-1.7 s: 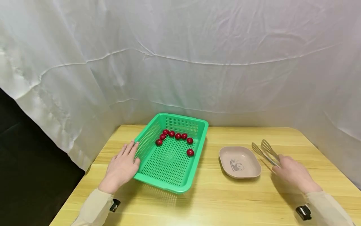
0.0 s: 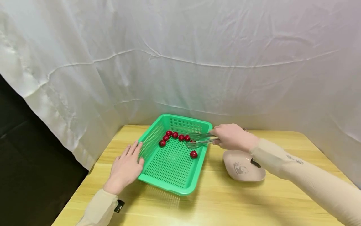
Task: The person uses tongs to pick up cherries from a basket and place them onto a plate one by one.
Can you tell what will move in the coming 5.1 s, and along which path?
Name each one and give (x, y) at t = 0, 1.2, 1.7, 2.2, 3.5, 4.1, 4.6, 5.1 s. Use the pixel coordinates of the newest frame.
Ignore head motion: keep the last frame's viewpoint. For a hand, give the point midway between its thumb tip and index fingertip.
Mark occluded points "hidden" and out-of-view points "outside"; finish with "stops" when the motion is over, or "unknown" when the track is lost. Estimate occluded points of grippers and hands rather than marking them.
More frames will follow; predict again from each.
metal tongs: (213, 137) (199, 143) (201, 144) (205, 143) (260, 148) (263, 163) (262, 163) (259, 157)
red cherry: (193, 154) (189, 151) (181, 149) (181, 141) (231, 137) (235, 154) (234, 155) (231, 159)
right hand: (216, 142) (205, 141) (201, 145) (203, 143) (257, 148) (260, 163) (258, 163) (255, 156)

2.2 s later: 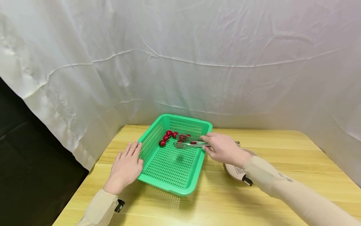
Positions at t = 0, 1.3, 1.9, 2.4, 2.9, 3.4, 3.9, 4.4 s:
metal tongs: (204, 143) (260, 148) (263, 164) (262, 163) (259, 157) (235, 143) (218, 136) (205, 134)
red cherry: (181, 141) (231, 137) (235, 154) (234, 155) (231, 159) stops
right hand: (202, 143) (257, 148) (260, 163) (258, 163) (256, 156) (232, 143) (217, 136) (212, 136)

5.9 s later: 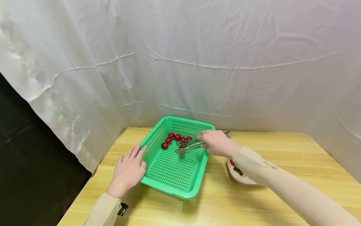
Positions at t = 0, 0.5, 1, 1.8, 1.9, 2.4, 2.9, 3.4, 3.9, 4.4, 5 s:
metal tongs: (200, 143) (206, 143) (216, 142) (253, 150) (258, 153) (263, 166) (263, 168) (259, 162) (241, 143) (223, 138) (204, 134)
red cherry: (183, 146) (184, 144) (190, 140) (222, 142) (226, 145) (232, 157) (233, 158) (235, 164) stops
right hand: (201, 143) (206, 143) (217, 142) (252, 151) (255, 153) (261, 165) (260, 166) (256, 161) (240, 143) (221, 138) (204, 134)

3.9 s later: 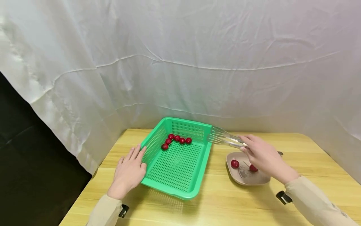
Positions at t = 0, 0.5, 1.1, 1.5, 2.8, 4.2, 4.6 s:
metal tongs: (241, 143) (223, 138) (204, 135) (198, 136) (196, 138) (217, 142) (232, 143)
red cherry: (182, 141) (182, 141) (182, 141) (182, 141) (179, 139) (190, 136) (202, 135)
right hand: (239, 143) (221, 138) (203, 135) (198, 136) (198, 137) (217, 142) (232, 144)

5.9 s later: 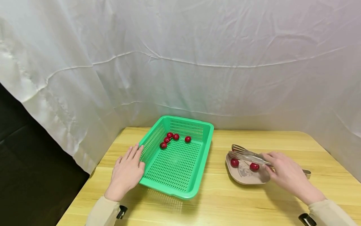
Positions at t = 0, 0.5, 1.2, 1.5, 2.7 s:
metal tongs: (265, 161) (262, 155) (228, 142) (219, 139) (200, 136)
red cherry: (235, 153) (240, 159) hidden hidden hidden
right hand: (262, 161) (258, 154) (227, 143) (218, 138) (204, 138)

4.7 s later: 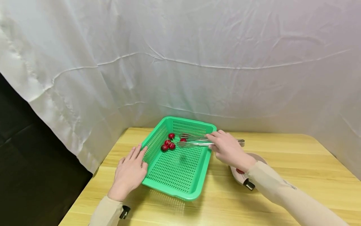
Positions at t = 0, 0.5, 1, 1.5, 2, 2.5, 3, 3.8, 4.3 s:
metal tongs: (208, 142) (225, 143) (245, 146) (263, 156) (266, 164) (264, 160) (241, 148) (202, 141) (188, 140)
red cherry: (183, 141) (196, 138) (212, 139) (231, 146) (235, 154) (239, 164) (239, 164) hidden hidden
right hand: (208, 140) (225, 143) (244, 148) (261, 157) (264, 164) (262, 160) (240, 148) (201, 141) (189, 141)

